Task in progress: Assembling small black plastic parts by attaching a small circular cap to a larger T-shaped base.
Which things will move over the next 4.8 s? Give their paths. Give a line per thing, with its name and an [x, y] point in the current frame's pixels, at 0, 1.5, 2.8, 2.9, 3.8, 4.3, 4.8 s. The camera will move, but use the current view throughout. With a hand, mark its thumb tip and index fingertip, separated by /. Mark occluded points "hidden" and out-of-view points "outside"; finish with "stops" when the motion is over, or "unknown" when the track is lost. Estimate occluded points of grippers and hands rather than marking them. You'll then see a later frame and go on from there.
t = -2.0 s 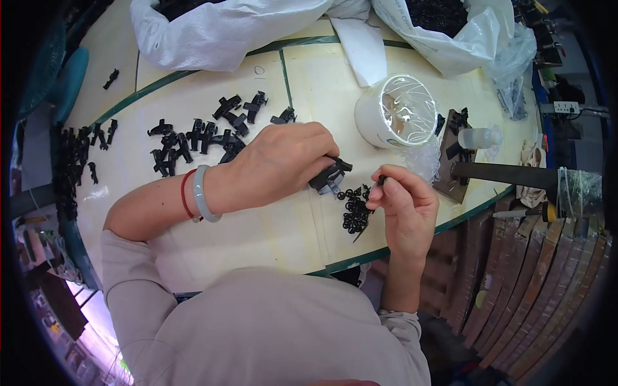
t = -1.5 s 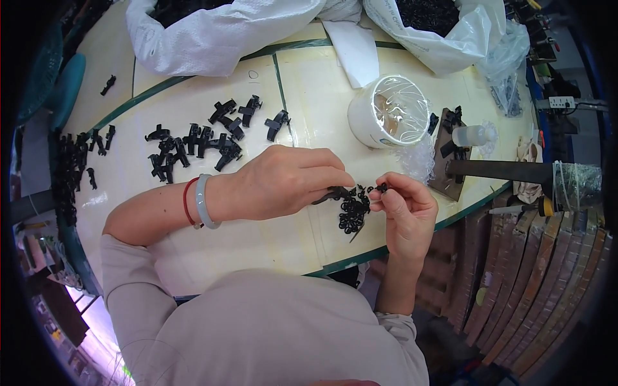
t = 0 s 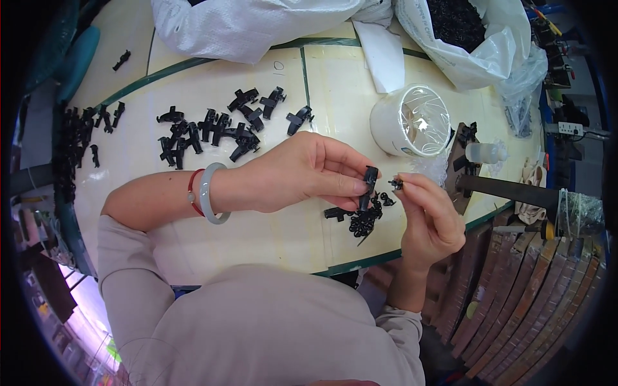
black T-shaped plastic base: [368, 187] [270, 194] hidden hidden hidden hidden hidden
black T-shaped plastic base: [347, 164] [347, 164] [327, 182] [327, 179] [327, 184] [322, 186] [327, 179]
small round black cap: [397, 183] [282, 192] hidden hidden hidden hidden hidden
small round black cap: hidden [357, 196] [402, 205] [406, 202] [411, 196] [400, 199] [411, 193]
left hand: [362, 186]/[375, 177] [260, 195]/[275, 177] [317, 195]/[331, 175] [317, 192]/[331, 177] [321, 191]/[333, 183] [316, 199]/[330, 180] [320, 182]/[340, 164]
right hand: [397, 191]/[408, 183] [367, 205]/[370, 195] [396, 211]/[405, 199] [398, 209]/[408, 197] [416, 203]/[418, 189] [398, 205]/[403, 190] [408, 201]/[414, 185]

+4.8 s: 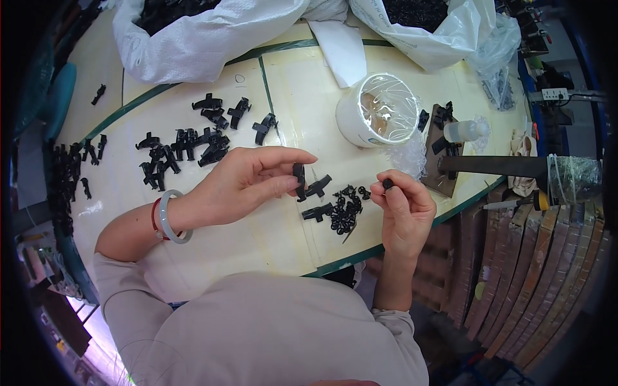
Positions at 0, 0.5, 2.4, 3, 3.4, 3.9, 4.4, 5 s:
black T-shaped plastic base: [299, 181] [300, 181] [279, 178] [264, 174] [251, 171] stops
black T-shaped plastic base: [319, 187] [319, 187] [319, 187] [319, 187] [318, 201] [318, 218] [321, 211] [326, 201]
small round black cap: [388, 183] [394, 113] [288, 173] hidden hidden hidden [262, 173] [262, 173]
small round black cap: hidden hidden hidden hidden [380, 181] [393, 175] [421, 152] [394, 110]
left hand: [293, 186]/[311, 165] [294, 184]/[309, 167] [274, 179]/[283, 161] [310, 196]/[306, 179] [304, 198]/[307, 194] [315, 222]/[322, 216] [309, 276]/[323, 265] [317, 215]/[329, 204]
right hand: [386, 192]/[390, 175] [407, 127]/[406, 111] [369, 174]/[372, 157] [346, 196]/[349, 190] [384, 182]/[383, 184] [396, 182]/[393, 167] [422, 163]/[422, 146] [403, 119]/[401, 106]

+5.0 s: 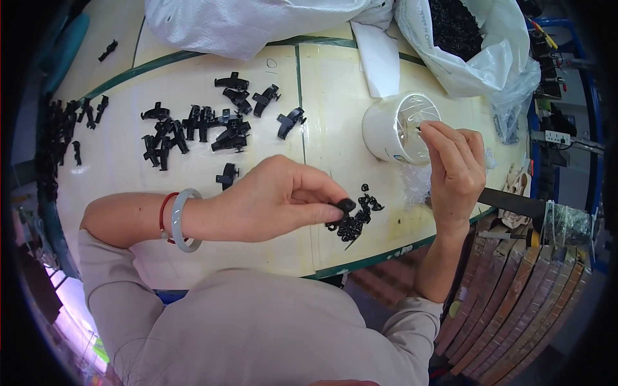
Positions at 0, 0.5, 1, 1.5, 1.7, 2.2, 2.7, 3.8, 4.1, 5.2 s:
black T-shaped plastic base: [345, 207] [349, 189] [345, 188] [338, 186] [331, 170] [308, 163] [310, 153] stops
black T-shaped plastic base: [328, 217] [328, 217] [328, 217] [328, 217] [328, 217] [328, 217] [332, 220] [332, 209] [346, 199] [343, 206]
small round black cap: [419, 128] [390, 181] [360, 183] [348, 180] [344, 165] [327, 161] [310, 157] hidden hidden hidden
small round black cap: hidden hidden hidden hidden hidden hidden [388, 207] [414, 133] [415, 162] [420, 128]
left hand: [333, 220]/[345, 210] [337, 190]/[352, 174] [335, 191]/[353, 174] [329, 192]/[344, 175] [318, 171]/[331, 154] [293, 168]/[307, 145] [307, 222]/[322, 209] [323, 213]/[342, 202] [338, 206]/[346, 187] [334, 204]/[344, 195]
right hand: [427, 139]/[430, 128] [393, 191]/[398, 176] [364, 195]/[369, 180] [353, 190]/[360, 179] [350, 182]/[358, 167] [348, 199]/[347, 190] [392, 210]/[390, 198] [425, 140]/[428, 132] [417, 171]/[425, 161] [426, 137]/[432, 129]

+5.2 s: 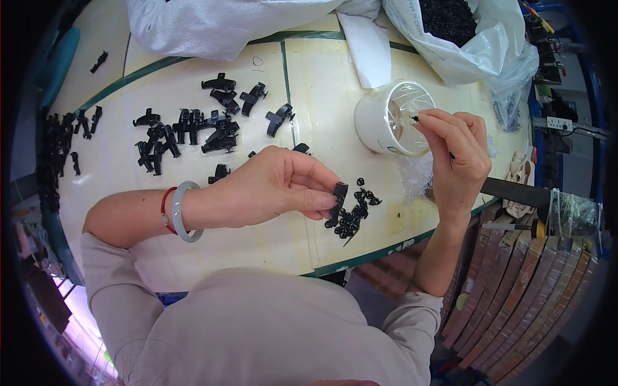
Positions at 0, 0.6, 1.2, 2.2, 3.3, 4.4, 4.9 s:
black T-shaped plastic base: [337, 203] [337, 203] [338, 203] [344, 195] [343, 195] [340, 190] [312, 186]
small round black cap: [415, 119] [410, 119] hidden [361, 186] [358, 187] [350, 178] hidden
left hand: [328, 201]/[339, 192] [329, 202]/[339, 193] [332, 201]/[340, 196] [335, 195]/[347, 187] [333, 196]/[347, 186] [328, 186]/[345, 179] [301, 187]/[334, 173]
right hand: [422, 129]/[427, 119] [424, 137]/[423, 118] [423, 145]/[419, 117] [361, 196]/[371, 187] [359, 200]/[368, 186] [369, 207]/[379, 170] [341, 198]/[341, 190]

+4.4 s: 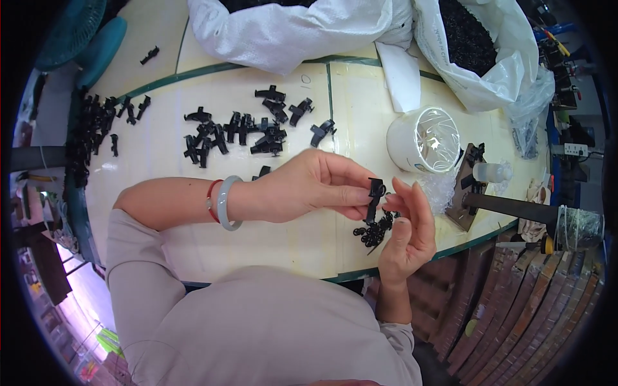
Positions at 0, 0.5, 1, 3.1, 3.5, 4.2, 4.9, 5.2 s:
black T-shaped plastic base: [374, 199] [351, 189] [110, 143] hidden hidden hidden hidden hidden
bunch of black plastic parts: [242, 129] [242, 129] [242, 129] [242, 129] [188, 127] [115, 112] stops
left hand: [363, 195]/[378, 191] [342, 192]/[370, 184] [109, 152]/[107, 134] [366, 185]/[371, 137] [282, 113]/[277, 82] [157, 59]/[155, 54] outside outside
right hand: [397, 217]/[408, 186] [372, 209]/[373, 201] [403, 199]/[397, 187] [377, 209]/[382, 199] [379, 205]/[376, 196] [383, 206]/[384, 196] outside outside

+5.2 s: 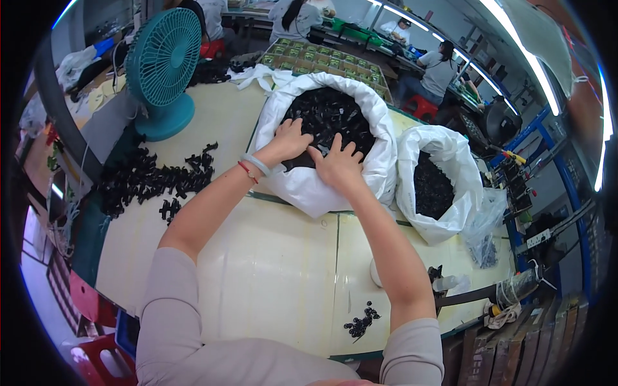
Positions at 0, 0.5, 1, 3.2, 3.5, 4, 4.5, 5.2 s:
left hand: [310, 138]/[297, 121] [289, 107]/[273, 92] [270, 113]/[265, 113] [271, 155]/[268, 120] [319, 137]/[315, 115] [329, 131]/[314, 131] [336, 133]/[327, 134] [333, 127]/[330, 138]
right hand: [307, 152]/[342, 136] [322, 158]/[354, 127] [369, 127]/[371, 128] [312, 171]/[343, 140] [330, 151]/[361, 131] [339, 141]/[366, 128] [337, 149]/[360, 136] [345, 145]/[366, 136]

